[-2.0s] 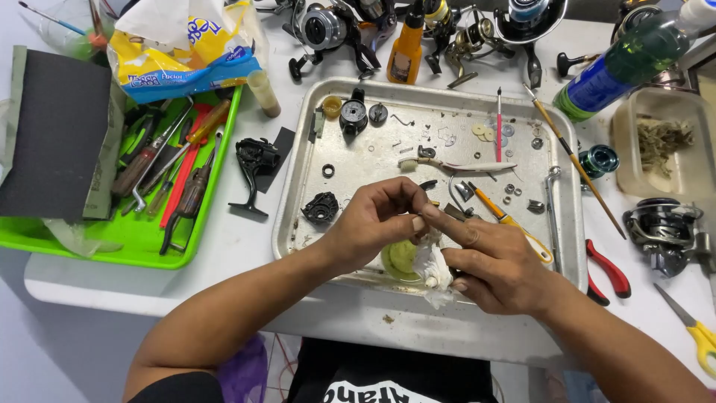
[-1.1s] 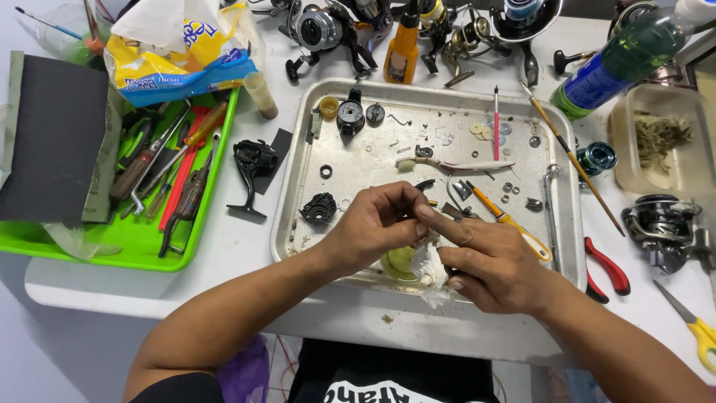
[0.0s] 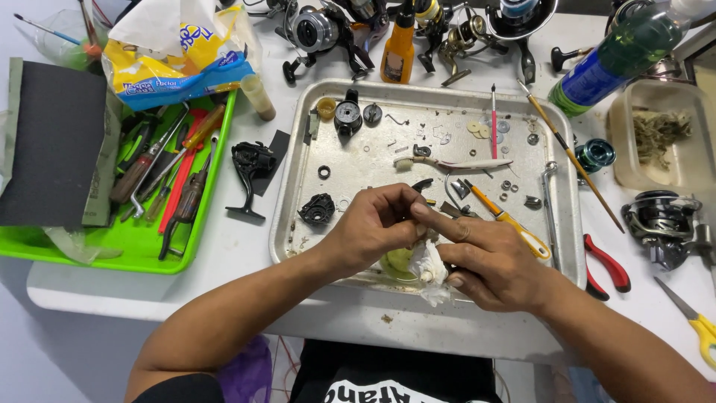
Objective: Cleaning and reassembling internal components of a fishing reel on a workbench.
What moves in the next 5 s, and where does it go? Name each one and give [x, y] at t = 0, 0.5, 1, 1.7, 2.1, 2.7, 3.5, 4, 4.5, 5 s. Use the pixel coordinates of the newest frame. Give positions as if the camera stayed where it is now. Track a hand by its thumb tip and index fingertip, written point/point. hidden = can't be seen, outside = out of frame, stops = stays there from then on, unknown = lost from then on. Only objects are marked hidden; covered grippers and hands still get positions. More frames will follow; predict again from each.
crumpled white tissue: [430, 269] [428, 269] [429, 270] [428, 265] [428, 264] [430, 260] [459, 235] [489, 207] [445, 252] [459, 287]
small metal ball bearing: hidden hidden [411, 209] hidden hidden hidden [415, 191] [401, 181] [423, 214] [434, 249]
left hand: [426, 229]/[429, 220] [422, 220]/[421, 213] [414, 217]/[416, 209] [416, 212]/[416, 206] [421, 216]/[421, 209] [423, 215]/[423, 210] [413, 200]/[413, 193] [400, 188]/[394, 180] [425, 224]/[416, 216] [443, 256]/[441, 238]
right hand: [447, 278]/[435, 263] [450, 277]/[434, 264] [451, 283]/[440, 267] [450, 276]/[438, 262] [450, 274]/[437, 263] [451, 271]/[434, 259] [482, 245]/[457, 229] [501, 185]/[495, 184] [460, 225]/[441, 222] [457, 246]/[433, 255]

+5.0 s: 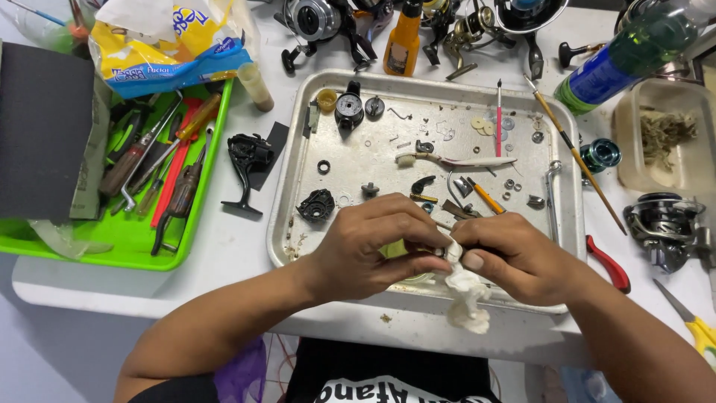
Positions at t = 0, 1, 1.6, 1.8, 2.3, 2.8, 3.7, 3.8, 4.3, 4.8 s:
crumpled white tissue: [464, 291] [483, 297] [477, 294] [481, 300] [477, 299] [499, 327] [476, 314] stops
small metal ball bearing: [441, 253] hidden hidden hidden hidden [487, 287] [469, 294] [467, 292] [463, 282] [463, 280]
left hand: [450, 261]/[448, 242] [472, 277]/[463, 270] [464, 272]/[456, 269] [464, 275]/[460, 268] [462, 276]/[456, 271] [493, 307]/[489, 282] [495, 305]/[454, 287] [496, 304]/[451, 285] [494, 295]/[445, 280] [489, 291]/[445, 277]
right hand: [463, 249]/[437, 257] [489, 272]/[469, 266] [479, 269]/[464, 269] [478, 269]/[458, 274] [477, 271]/[458, 274] [498, 283]/[494, 298] [480, 282]/[451, 295] [481, 284]/[457, 297] [476, 277]/[465, 292] [481, 275]/[448, 289]

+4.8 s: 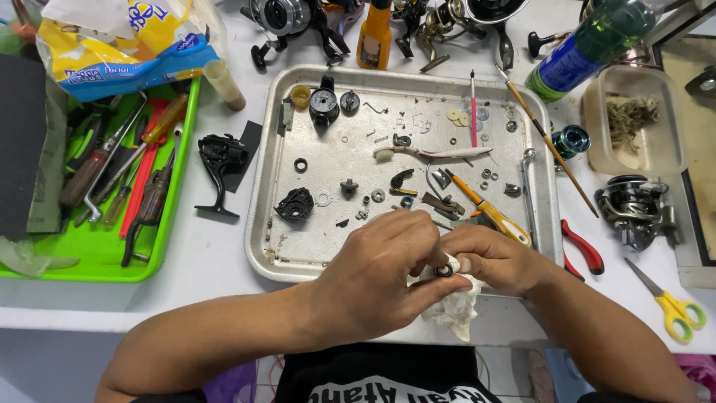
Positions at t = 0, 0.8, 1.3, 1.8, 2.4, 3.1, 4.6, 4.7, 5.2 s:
crumpled white tissue: [455, 305] [431, 225] [428, 220] [426, 223] [419, 202] [423, 216] [422, 206] stops
small metal ball bearing: [443, 271] [419, 222] hidden hidden hidden hidden hidden hidden hidden
left hand: [469, 280]/[425, 269] [417, 227]/[418, 222] [412, 221]/[416, 217] [418, 221]/[413, 201] [408, 203]/[401, 204] [413, 215]/[405, 220] [410, 206]/[409, 221] stops
right hand: [461, 265]/[431, 281] [444, 225]/[431, 213] [439, 223]/[439, 207] [439, 217]/[440, 204] [430, 204]/[436, 191] [432, 215]/[432, 202] [432, 212]/[435, 198] [430, 216]/[433, 198] [436, 213]/[440, 199]

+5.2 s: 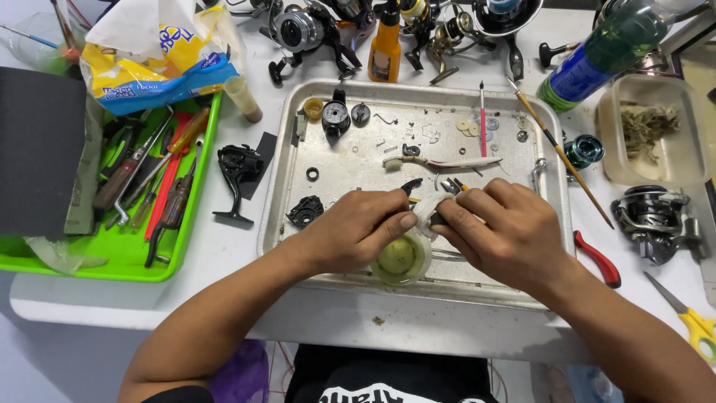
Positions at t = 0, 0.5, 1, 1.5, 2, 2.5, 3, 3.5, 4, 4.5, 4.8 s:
crumpled white tissue: [426, 212] [427, 206] [422, 225] [423, 216] [422, 230] [424, 218] [424, 217] [423, 227] [424, 212] [450, 202] [425, 201]
black-handled needle-nose pliers: hidden hidden hidden hidden hidden hidden hidden hidden hidden [490, 197] [466, 204]
left hand: [411, 214]/[409, 225] [408, 219]/[403, 226] [411, 227]/[406, 231] [409, 219]/[404, 231] [419, 228]/[409, 230] [413, 218]/[407, 231] [417, 224]/[407, 227] [418, 228]/[410, 233] [415, 216]/[411, 226] [394, 194]/[414, 200] [417, 226]/[413, 195]
right hand: [437, 221]/[442, 208] [435, 217]/[446, 207] [435, 222]/[438, 212] [432, 225]/[435, 211] [435, 225]/[435, 216] [431, 224]/[439, 209] [434, 224]/[437, 211] [437, 223]/[436, 213] [434, 216]/[437, 205] [471, 193]/[458, 184] [444, 201]/[432, 182]

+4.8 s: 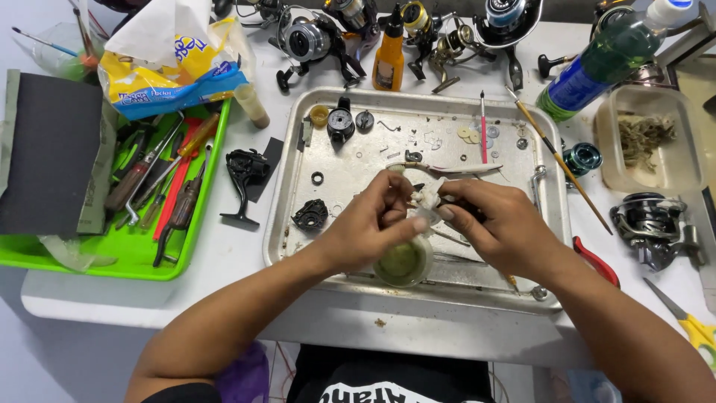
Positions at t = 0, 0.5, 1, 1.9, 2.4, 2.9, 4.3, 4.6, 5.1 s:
crumpled white tissue: [426, 204] [415, 225] [405, 197] [347, 134] [312, 146] [321, 148] [300, 149] stops
small metal ball bearing: hidden hidden hidden hidden hidden hidden [351, 186] [359, 191] [362, 167]
black-handled needle-nose pliers: [465, 207] [462, 233] [446, 220] [463, 199] [464, 204] [474, 200] [533, 219] [522, 219] [515, 230]
left hand: [418, 228]/[415, 199] [417, 228]/[426, 209] [400, 212]/[408, 199] [324, 153]/[333, 138] [299, 134]/[285, 140] [316, 155]/[312, 143] [294, 126]/[366, 128] [298, 132]/[374, 131] [285, 141]/[376, 127]
right hand: [445, 204]/[432, 186] [442, 241]/[437, 226] [451, 227]/[432, 216] [461, 220]/[452, 219] [467, 217]/[455, 208] [477, 212]/[472, 198] [531, 225]/[557, 225] [517, 216]/[543, 207] [366, 198]/[374, 190]

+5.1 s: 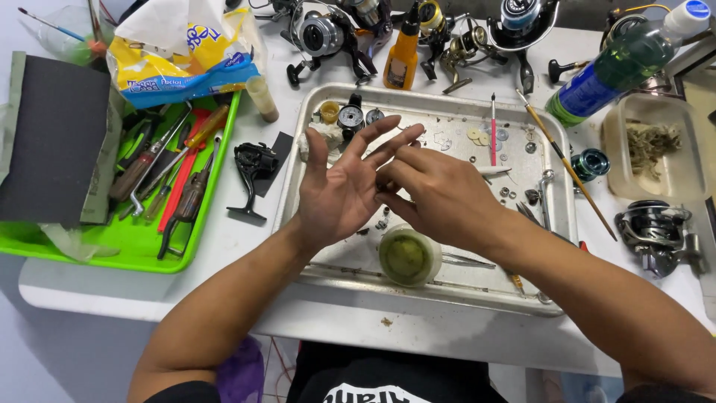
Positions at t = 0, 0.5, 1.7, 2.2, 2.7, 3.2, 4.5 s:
small metal ball bearing: [380, 161] [379, 145] [378, 158] [378, 158] [378, 158] [378, 158] hidden
left hand: [306, 131]/[396, 121] [295, 89]/[301, 96] [373, 181]/[361, 166] [372, 212]/[373, 205] [374, 229]/[370, 219] [380, 237]/[374, 226] [411, 282]/[408, 279]
right hand: [380, 193]/[390, 184] [375, 156]/[380, 138] [476, 191]/[481, 181] [425, 240]/[416, 231] [406, 239]/[408, 240] [411, 245]/[413, 235] [346, 144]/[341, 136]

